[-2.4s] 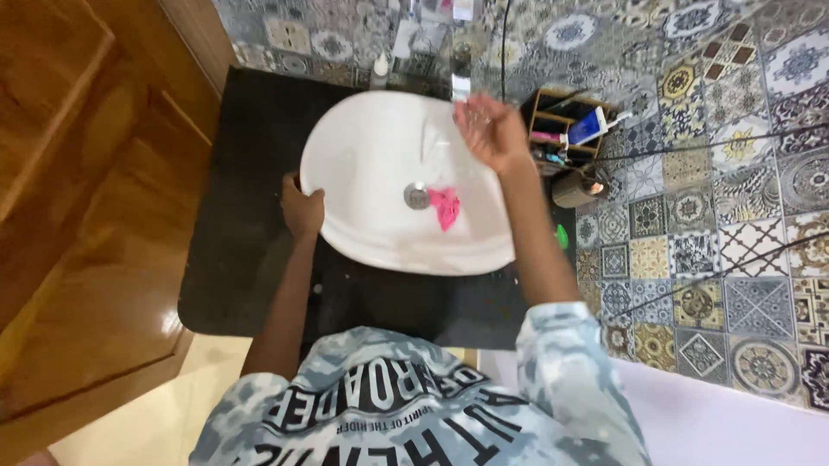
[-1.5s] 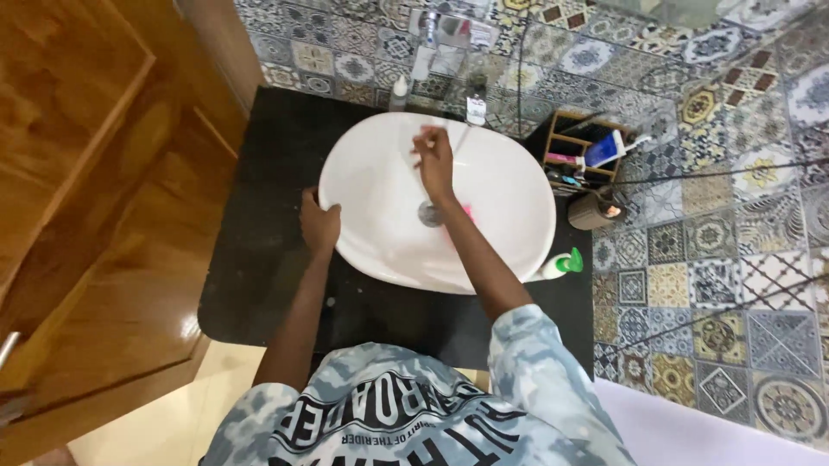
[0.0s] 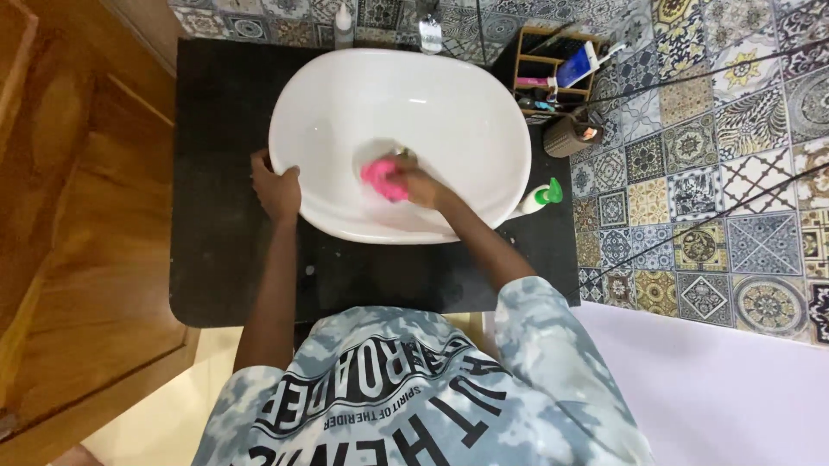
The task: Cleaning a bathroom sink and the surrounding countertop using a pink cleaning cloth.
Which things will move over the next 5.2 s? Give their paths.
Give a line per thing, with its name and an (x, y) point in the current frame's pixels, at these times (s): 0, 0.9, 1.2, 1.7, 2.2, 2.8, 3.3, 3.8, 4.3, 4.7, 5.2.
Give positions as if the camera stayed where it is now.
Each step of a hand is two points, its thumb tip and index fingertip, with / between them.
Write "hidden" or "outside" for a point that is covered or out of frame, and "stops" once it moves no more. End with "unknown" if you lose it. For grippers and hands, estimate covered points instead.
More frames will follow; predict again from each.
pink cleaning cloth: (383, 179) (416, 160) (417, 127) (429, 166) (456, 173) (468, 166) (460, 161) (407, 102) (400, 93) (394, 87) (388, 78)
left hand: (295, 171)/(270, 153) (301, 164)/(270, 134) (390, 156)/(371, 133) (369, 161)/(368, 161) (382, 52)/(348, 19) (374, 8)/outside (400, 95)/(391, 86) (386, 100)/(396, 106) (395, 86)/(402, 75) (382, 81)/(402, 72) (383, 102)/(386, 90)
right hand: (388, 183)/(374, 173) (416, 113)/(415, 141) (396, 99)/(413, 132) (415, 148)/(418, 157) (445, 173)/(448, 161) (442, 174)/(446, 171) (448, 158)/(451, 153) (404, 96)/(401, 91) (404, 87)/(395, 86) (411, 83)/(394, 82) (395, 93)/(388, 83)

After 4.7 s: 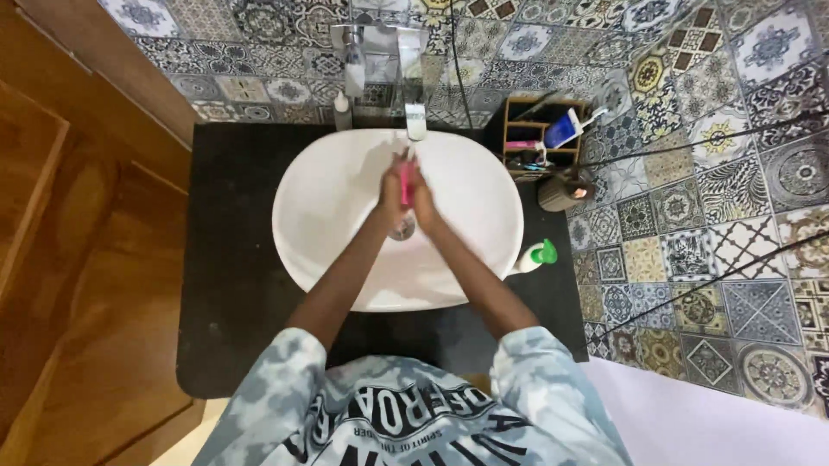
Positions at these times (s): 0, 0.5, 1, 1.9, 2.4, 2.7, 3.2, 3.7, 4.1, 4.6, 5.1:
pink cleaning cloth: (405, 183) (399, 178) (357, 232) (362, 235) (361, 232) (358, 240) (356, 232) (355, 230) (353, 221) (356, 214) (359, 224)
chrome tap handle: (354, 73) (354, 73) (354, 73) (354, 73) (354, 73) (354, 73) (354, 73) (354, 73) (354, 73) (358, 25) (356, 46)
left hand: (393, 162)/(412, 151) (394, 183)/(396, 171) (353, 209)/(359, 213) (364, 220)/(366, 220) (363, 217)/(364, 219) (359, 222)/(360, 223) (357, 220)/(359, 222) (356, 215)/(357, 217) (353, 207)/(355, 208) (353, 200)/(355, 202) (355, 211)/(358, 212)
right hand: (420, 163)/(404, 160) (405, 173)/(398, 162) (404, 157)/(389, 156) (427, 155)/(414, 158) (433, 262)/(434, 262) (419, 172)/(403, 176) (408, 228)/(392, 234) (424, 162)/(422, 153) (362, 96)/(367, 93) (386, 54)/(349, 57) (390, 115)/(359, 120)

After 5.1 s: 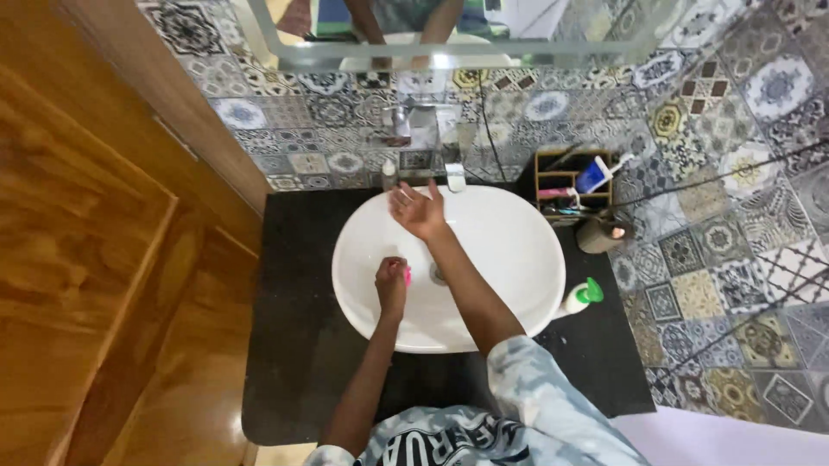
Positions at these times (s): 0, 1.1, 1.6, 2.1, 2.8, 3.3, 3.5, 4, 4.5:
pink cleaning cloth: (405, 274) hidden (436, 244) (418, 294) (404, 324) (400, 321) (451, 345) (548, 379) (400, 395)
white bottle with green pump: (579, 298) (579, 298) (579, 298) (579, 298) (582, 292) (588, 254) stops
left hand: (401, 262)/(404, 264) (452, 248)/(440, 271) (456, 220)/(447, 243) (427, 299)/(426, 287) (411, 322)/(407, 314) (412, 320)/(406, 313) (463, 347)/(459, 330) (484, 402)/(484, 391) (403, 412)/(387, 388)
right hand: (431, 177)/(404, 183) (469, 324)/(472, 328) (469, 330)/(473, 335) (497, 342)/(497, 344) (558, 301)/(586, 278) (547, 327)/(550, 328) (521, 376)/(520, 375) (570, 385)/(541, 367) (405, 407)/(400, 388)

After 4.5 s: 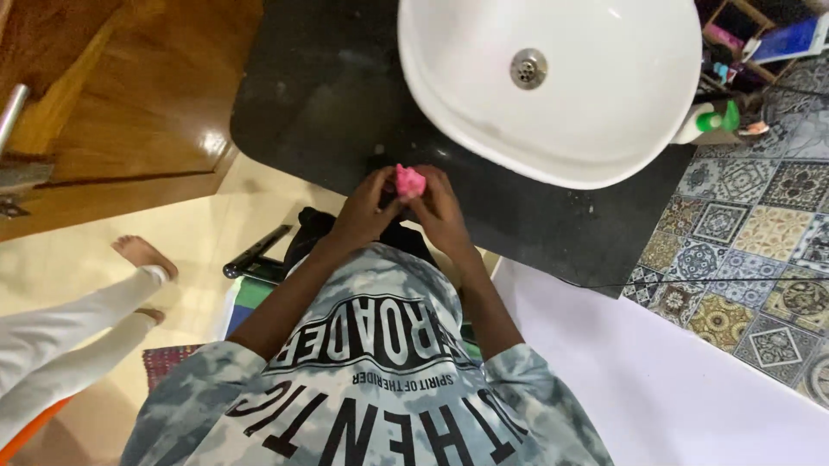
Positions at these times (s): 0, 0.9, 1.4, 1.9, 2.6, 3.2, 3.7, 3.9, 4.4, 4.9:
pink cleaning cloth: (409, 181) (445, 141) (383, 171) (397, 155) (431, 212) (400, 229) (315, 190) (443, 214) (295, 127) (389, 132)
left hand: (407, 198)/(396, 169) (255, 208)/(242, 185) (263, 165)/(236, 130) (276, 166)/(265, 132) (262, 179)/(254, 157) (255, 168)/(248, 176) (257, 151)/(254, 158) (254, 141)/(251, 142) (230, 117)/(236, 114) (231, 113)/(235, 110)
right hand: (411, 195)/(412, 174) (440, 142)/(467, 116) (390, 183)/(388, 170) (389, 178)/(404, 163) (424, 224)/(435, 217) (387, 239)/(391, 228) (324, 214)/(324, 194) (438, 230)/(445, 218) (301, 154)/(308, 140) (378, 145)/(394, 133)

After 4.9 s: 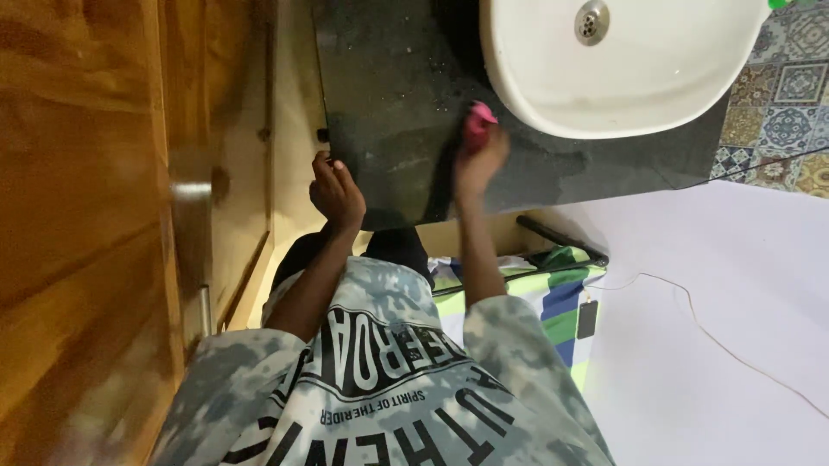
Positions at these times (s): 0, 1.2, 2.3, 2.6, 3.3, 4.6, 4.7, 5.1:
pink cleaning cloth: (478, 124) (415, 128) (377, 187) (422, 70) (369, 81) (438, 59) (400, 31) (407, 62)
left hand: (337, 159)/(329, 153) (346, 159)/(344, 143) (360, 180)/(344, 158) (343, 171)/(342, 155) (367, 162)/(346, 150) (344, 137)/(338, 138) (344, 137)/(335, 137) (343, 131)/(333, 128)
right hand: (469, 141)/(486, 124) (423, 148)/(420, 135) (392, 201)/(386, 182) (417, 98)/(425, 72) (380, 108)/(379, 79) (438, 83)/(445, 64) (406, 79)/(406, 45) (425, 93)/(421, 67)

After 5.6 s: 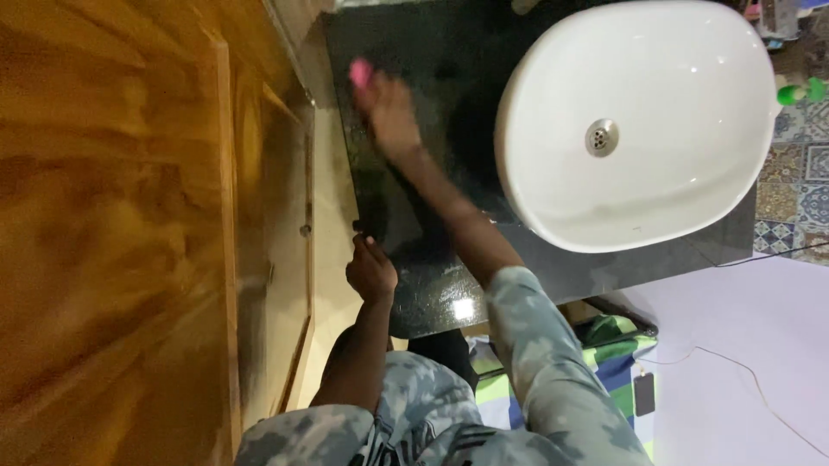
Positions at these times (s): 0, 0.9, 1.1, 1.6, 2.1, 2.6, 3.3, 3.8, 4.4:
pink cleaning cloth: (360, 74) (350, 58) (475, 24) (335, 141) (448, 49) (424, 96) (417, 162) (484, 51) (344, 31)
right hand: (382, 105)/(368, 77) (383, 74)/(368, 54) (488, 13)/(477, 6) (355, 160)/(337, 140) (435, 70)/(436, 54) (434, 120)/(432, 108) (415, 182)/(413, 158) (449, 64)/(477, 48) (360, 49)/(358, 37)

